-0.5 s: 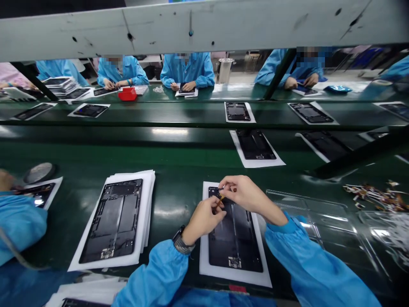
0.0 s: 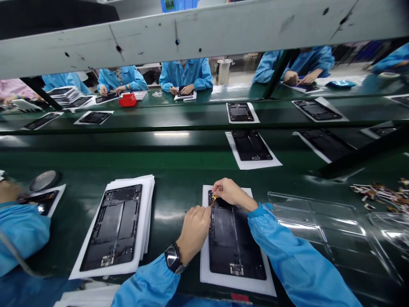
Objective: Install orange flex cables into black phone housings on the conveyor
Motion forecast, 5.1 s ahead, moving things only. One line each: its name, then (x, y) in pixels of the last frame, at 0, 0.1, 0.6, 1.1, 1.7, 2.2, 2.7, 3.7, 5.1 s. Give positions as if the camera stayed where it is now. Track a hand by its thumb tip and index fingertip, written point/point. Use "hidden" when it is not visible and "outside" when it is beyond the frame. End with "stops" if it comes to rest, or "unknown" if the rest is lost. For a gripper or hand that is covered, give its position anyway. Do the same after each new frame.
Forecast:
orange flex cable: (213, 201) (214, 202) (216, 206) (216, 206) (213, 210) (211, 210) (213, 207) (224, 210) (218, 210)
small brown pressing stick: hidden hidden hidden hidden hidden hidden (240, 225) (220, 226) (245, 229)
left hand: (207, 214)/(210, 212) (209, 214)/(212, 213) (214, 218)/(219, 214) (213, 218)/(219, 216) (216, 223)/(219, 221) (218, 224)/(220, 221) (215, 230)/(221, 223) (214, 243)/(213, 204) (219, 194)/(220, 189)
right hand: (215, 194)/(213, 196) (215, 194)/(213, 196) (213, 197)/(215, 188) (214, 196)/(216, 187) (215, 196)/(219, 187) (215, 196)/(219, 187) (236, 219)/(235, 220) (220, 228)/(215, 224) (245, 217)/(241, 220)

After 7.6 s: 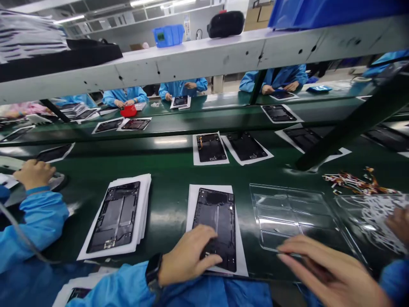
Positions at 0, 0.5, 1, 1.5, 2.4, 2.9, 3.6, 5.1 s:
left hand: (220, 263)/(220, 243) (199, 212)/(204, 206) (200, 208)/(203, 206) (200, 207)/(203, 205) (198, 207)/(204, 205) (199, 207)/(204, 205) (201, 212)/(205, 210) (201, 218)/(205, 212)

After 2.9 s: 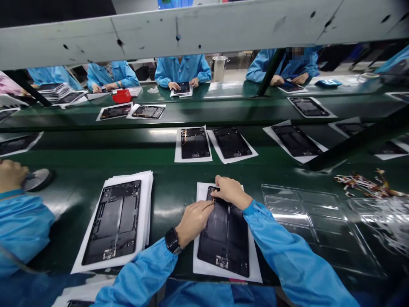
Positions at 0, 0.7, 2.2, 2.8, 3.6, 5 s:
black housing on white foam sheet: (225, 231) (225, 231) (225, 231) (225, 231) (225, 231) (215, 227)
orange flex cable: (213, 200) (213, 202) (213, 202) (213, 202) (215, 202) (202, 205)
small brown pressing stick: hidden hidden (233, 219) (209, 218) hidden hidden
left hand: (210, 211)/(215, 209) (211, 216)/(215, 214) (212, 223)/(215, 216) (207, 225)/(211, 200) (207, 229)/(209, 199) (215, 188)/(213, 186)
right hand: (212, 194)/(217, 186) (214, 192)/(218, 186) (229, 211)/(231, 213) (216, 219)/(212, 222) (209, 220)/(205, 222) (324, 250)/(326, 256)

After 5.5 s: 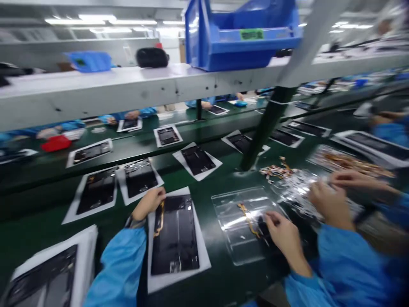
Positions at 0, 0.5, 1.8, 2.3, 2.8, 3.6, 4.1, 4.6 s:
black housing on white foam sheet: (174, 234) (166, 170) (141, 180) stops
black housing on white foam sheet: (140, 177) (140, 177) (183, 257) stops
orange flex cable: (161, 218) (153, 166) (132, 178) stops
orange flex cable: (248, 220) (248, 220) hidden (176, 225) (174, 227) (174, 232) (174, 231) (172, 234)
left hand: (165, 194)/(163, 198) (154, 161)/(152, 158) (199, 296)/(195, 291) (161, 244)/(165, 234) (162, 246)/(167, 236) (161, 254)/(167, 243) (162, 253)/(169, 247) (166, 255)/(171, 248)
right hand: (266, 216)/(265, 215) (254, 208)/(253, 210) unknown

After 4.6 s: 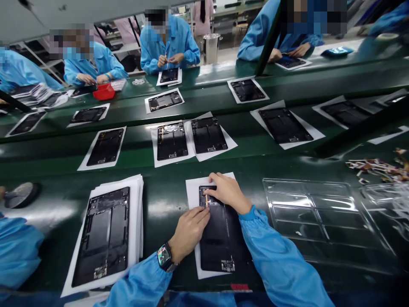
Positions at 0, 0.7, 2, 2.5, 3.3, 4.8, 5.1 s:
black housing on white foam sheet: (208, 135) (208, 135) (208, 135) (208, 135) (208, 135) (169, 137) (168, 141)
orange flex cable: (206, 200) (206, 199) (194, 212) (179, 211) (180, 220) (195, 136) (195, 136)
small brown pressing stick: hidden (226, 218) (214, 222) (204, 224) (201, 222) hidden hidden
left hand: (206, 220)/(211, 216) (206, 227)/(211, 220) (205, 238)/(203, 199) (205, 240)/(200, 197) (204, 237)/(202, 201) (166, 163)/(167, 157) (163, 156)/(169, 155)
right hand: (206, 192)/(211, 183) (223, 211)/(225, 215) (217, 227)/(209, 222) (207, 228)/(202, 223) (206, 224)/(204, 225) (302, 225)/(304, 221) (342, 235)/(337, 231)

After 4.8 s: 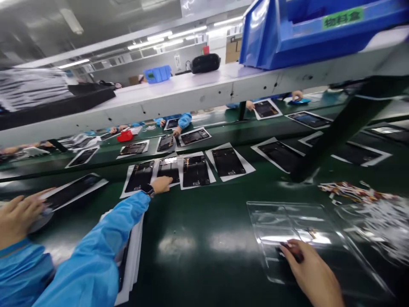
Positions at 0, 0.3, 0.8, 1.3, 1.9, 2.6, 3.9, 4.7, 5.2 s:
black housing on white foam sheet: (168, 169) (166, 171) (201, 225) (218, 255) stops
orange flex cable: (298, 245) (298, 245) (275, 253) (246, 265) (202, 223) (202, 225) stops
small brown pressing stick: hidden hidden hidden hidden hidden hidden hidden (216, 240) (197, 245)
left hand: (166, 190)/(167, 185) (163, 184)/(168, 183) (199, 270)/(204, 267) (235, 277)/(226, 244) (197, 236)/(200, 238) (197, 240)/(203, 235) (201, 245)/(205, 242) (197, 256)/(204, 249) (197, 259)/(197, 223)
right hand: (281, 245)/(286, 243) (312, 252)/(313, 251) (295, 239)/(296, 242) (244, 247)/(242, 246) (200, 214)/(198, 215) (200, 218)/(202, 210) (202, 216)/(205, 209) (214, 241)/(213, 243) (201, 248)/(199, 251)

